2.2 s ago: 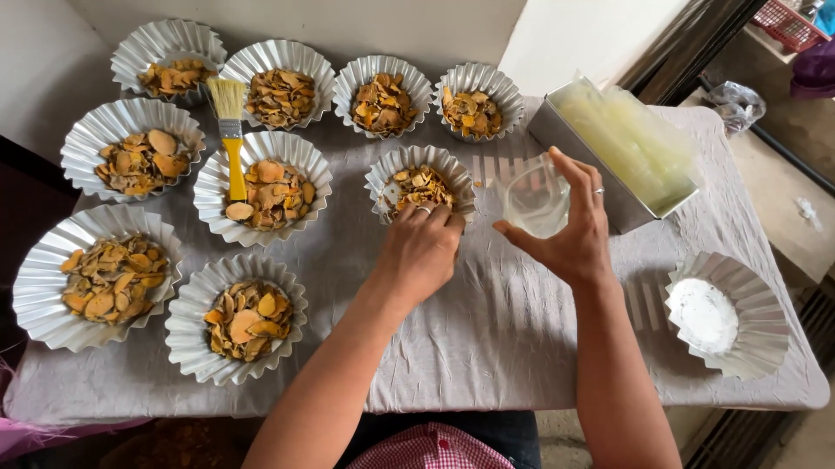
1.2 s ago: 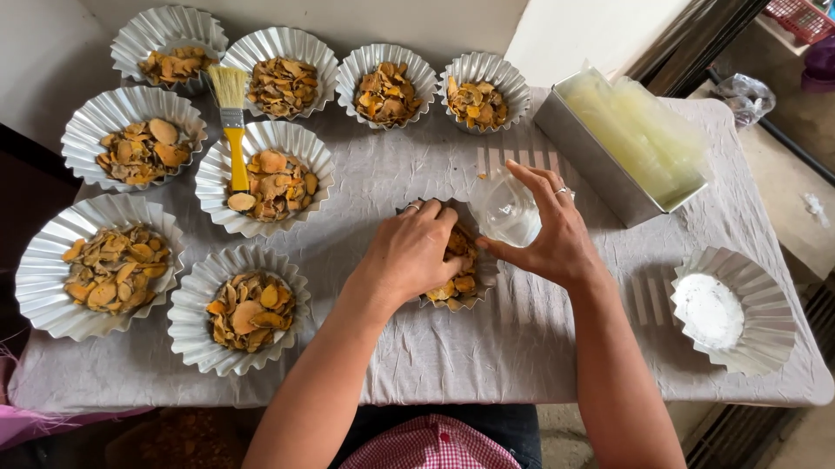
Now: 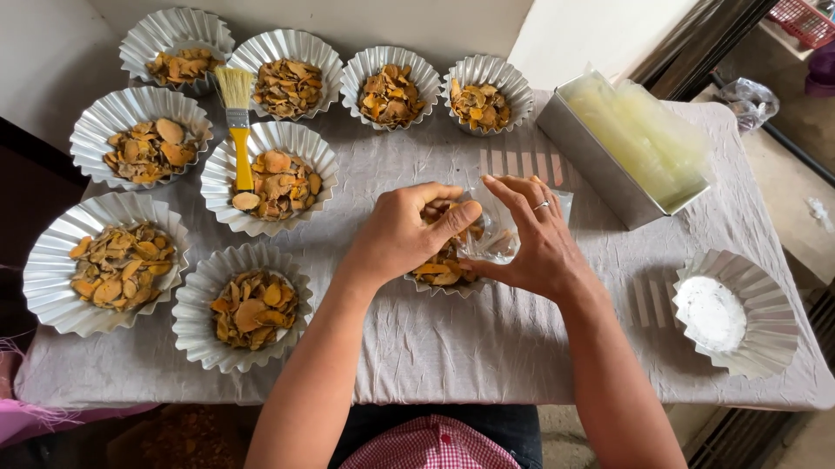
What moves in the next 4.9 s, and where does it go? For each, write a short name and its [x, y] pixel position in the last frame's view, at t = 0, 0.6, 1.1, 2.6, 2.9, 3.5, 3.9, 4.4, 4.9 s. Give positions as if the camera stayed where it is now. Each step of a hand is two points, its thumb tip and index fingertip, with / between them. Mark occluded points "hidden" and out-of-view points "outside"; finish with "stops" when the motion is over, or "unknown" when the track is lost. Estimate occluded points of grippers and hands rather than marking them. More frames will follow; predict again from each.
clear plastic zip bag: [502, 227] [499, 222] [500, 222] [498, 221] [491, 223] [496, 222] [497, 217] [519, 208] [500, 218]
bunch of dried turmeric slices: [444, 221] [460, 226] [464, 231] [442, 232] [443, 201] [477, 215] [487, 218] [470, 244] [447, 223]
left hand: [480, 208]/[466, 201] [468, 215]/[484, 195] [482, 210]/[470, 196] [447, 223]/[452, 206] [456, 184]/[447, 162] [471, 209]/[492, 188] [478, 211]/[469, 222] [465, 263]/[463, 227] [447, 225]/[450, 206]
right hand: [464, 269]/[483, 181] [464, 263]/[491, 175] [468, 263]/[502, 175] [481, 262]/[503, 176] [464, 266]/[493, 177] [461, 257]/[496, 170] [465, 250]/[502, 169] [487, 241]/[531, 154] [476, 257]/[506, 170]

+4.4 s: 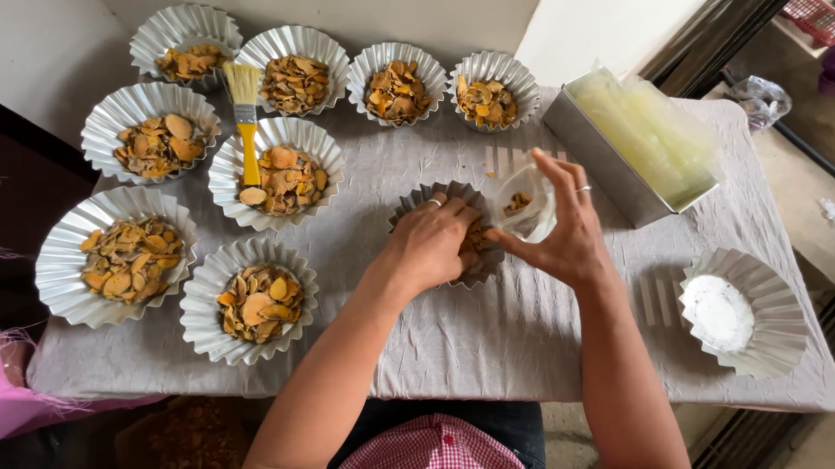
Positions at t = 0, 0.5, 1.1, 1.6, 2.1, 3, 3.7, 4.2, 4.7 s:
clear plastic zip bag: [524, 205] [505, 214] [500, 221] [505, 214] [506, 208] [497, 162] [494, 164] [527, 201] [537, 190]
bunch of dried turmeric slices: [475, 240] [452, 219] [464, 217] [483, 215] [499, 203] [499, 173] [495, 185] [529, 212] [533, 198]
left hand: [470, 259]/[467, 223] [452, 220]/[455, 201] [480, 219]/[475, 182] [471, 200]/[478, 188] [509, 244]/[497, 221] [475, 191]/[486, 175] [462, 184]/[474, 186] [524, 249]/[532, 199] [434, 272]/[432, 239]
right hand: [491, 237]/[537, 150] [481, 253]/[512, 165] [472, 258]/[497, 174] [473, 252]/[513, 162] [479, 238]/[523, 161] [539, 180]/[549, 161] [559, 185]/[551, 187] [483, 239]/[561, 156] [508, 224]/[563, 149]

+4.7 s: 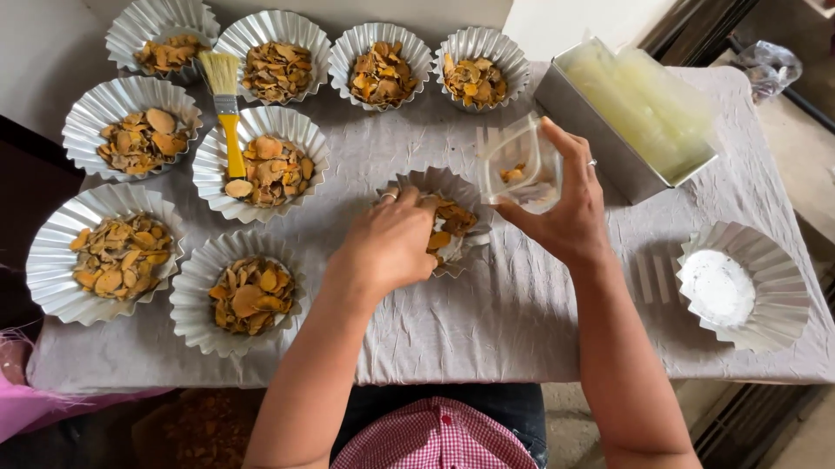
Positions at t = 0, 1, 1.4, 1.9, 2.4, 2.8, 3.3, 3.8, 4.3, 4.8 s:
clear plastic zip bag: [521, 167] [501, 183] [482, 199] [476, 194] [490, 180] [536, 163] [507, 169] [494, 178] [490, 188] [488, 185]
bunch of dried turmeric slices: [517, 176] [514, 195] [493, 204] [487, 199] [492, 190] [528, 167] [506, 174] [494, 182] [493, 196] [485, 196]
left hand: [422, 256]/[420, 224] [432, 220]/[428, 195] [436, 216]/[446, 176] [445, 208]/[447, 179] [466, 180]/[475, 154] [454, 188]/[456, 179] [440, 232]/[435, 199] [420, 220]/[427, 212] [460, 174]/[454, 151] [476, 181]/[474, 154]
right hand: [493, 204]/[544, 123] [488, 225]/[513, 140] [470, 229]/[487, 147] [462, 228]/[482, 146] [464, 219]/[507, 134] [492, 196]/[562, 116] [486, 206]/[530, 124] [480, 216]/[511, 132] [471, 218]/[493, 150] [468, 216]/[496, 147]

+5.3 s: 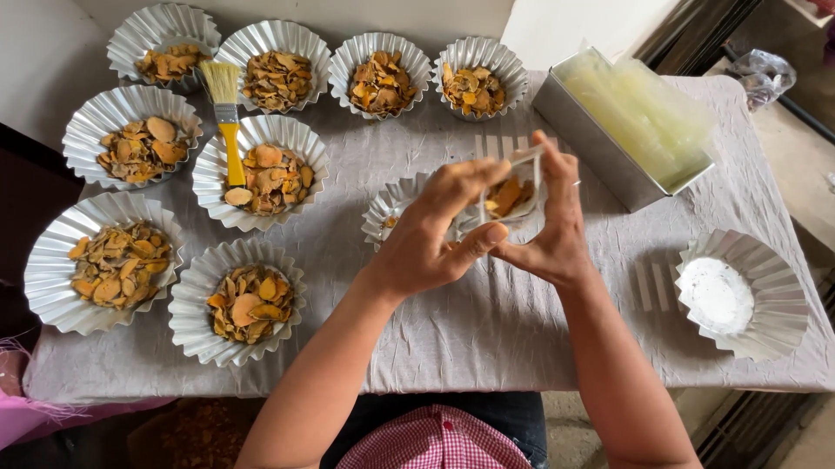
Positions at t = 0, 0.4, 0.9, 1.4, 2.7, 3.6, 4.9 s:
clear plastic zip bag: [506, 195] [555, 167] [516, 181] [515, 183] [492, 205] [511, 182] [515, 176]
bunch of dried turmeric slices: [506, 198] [554, 167] [512, 185] [510, 188] [487, 211] [506, 186] [510, 181]
left hand: [502, 232]/[505, 166] [439, 237]/[448, 225] [396, 265]/[417, 222] [441, 243]/[434, 225] [451, 194]/[476, 181] [429, 248]/[437, 238] [405, 183]/[408, 154]
right hand: [475, 230]/[546, 133] [508, 194]/[597, 117] [491, 216]/[551, 125] [494, 218]/[542, 128] [474, 237]/[498, 151] [493, 213]/[538, 130] [497, 208]/[541, 127]

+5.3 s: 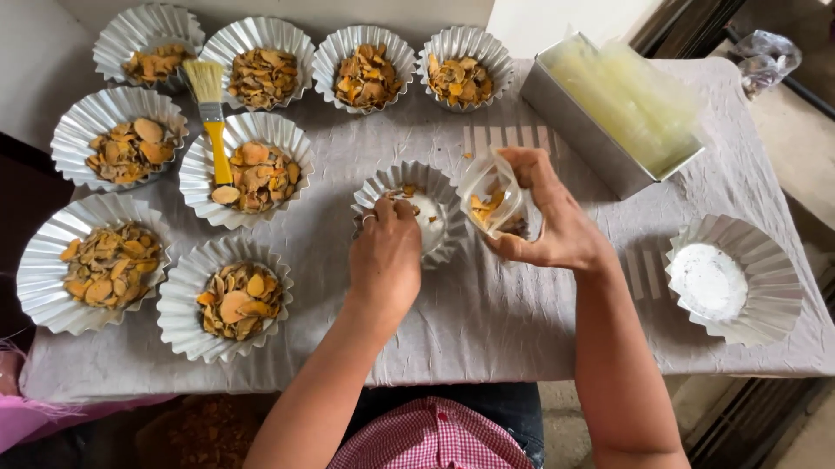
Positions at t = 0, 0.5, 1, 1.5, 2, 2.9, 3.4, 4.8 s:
clear plastic zip bag: [494, 197] [478, 193] [473, 194] [472, 193] [476, 195] [490, 191] [468, 187] [476, 176]
bunch of dried turmeric slices: [493, 208] [475, 205] [473, 205] [474, 205] [473, 204] [482, 195] [467, 194] [468, 181]
left hand: [398, 229]/[396, 216] [391, 225]/[398, 196] [395, 212]/[409, 182] [434, 212]/[415, 188] [436, 199]/[412, 182] [430, 198]/[428, 191] [436, 165]/[431, 154] [420, 214]/[434, 213]
right hand: [488, 249]/[491, 154] [480, 245]/[475, 173] [480, 242]/[471, 176] [480, 240]/[472, 175] [479, 242]/[470, 177] [491, 221]/[492, 155] [464, 217]/[474, 150] [469, 208]/[487, 139]

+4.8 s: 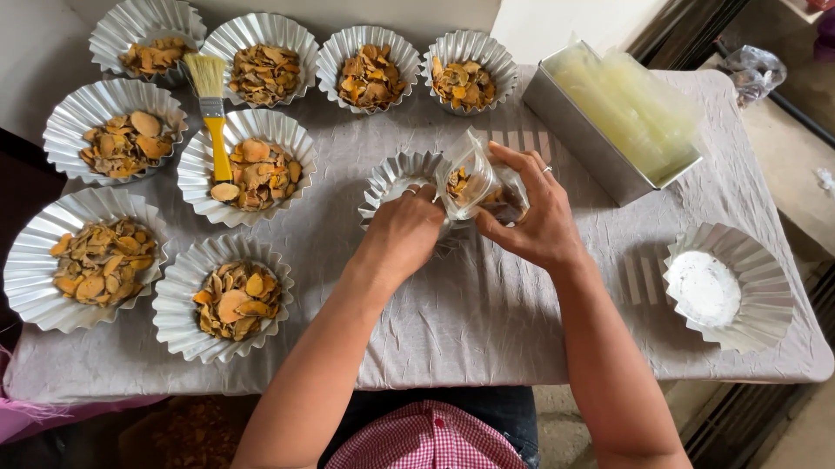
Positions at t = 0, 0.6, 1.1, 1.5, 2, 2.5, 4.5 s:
clear plastic zip bag: [480, 182] [480, 188] [488, 175] [507, 200] [498, 214] [502, 226] [719, 272]
small fluted metal tin: [415, 205] [415, 205] [415, 205] [415, 205] [415, 205] [415, 205] [458, 182]
bunch of dried turmeric slices: [472, 188] [478, 196] [480, 176] [507, 213] [498, 218] [503, 237] [722, 279]
left hand: [421, 219]/[435, 218] [447, 176]/[456, 162] [485, 202]/[468, 150] [470, 196]/[480, 175] [502, 227]/[476, 219] [493, 217]/[483, 197] [459, 226]/[486, 221]
right hand: [472, 215]/[492, 147] [469, 220]/[483, 151] [470, 208]/[510, 140] [514, 196]/[521, 157] [524, 189]/[497, 185] [505, 202]/[499, 201] unknown

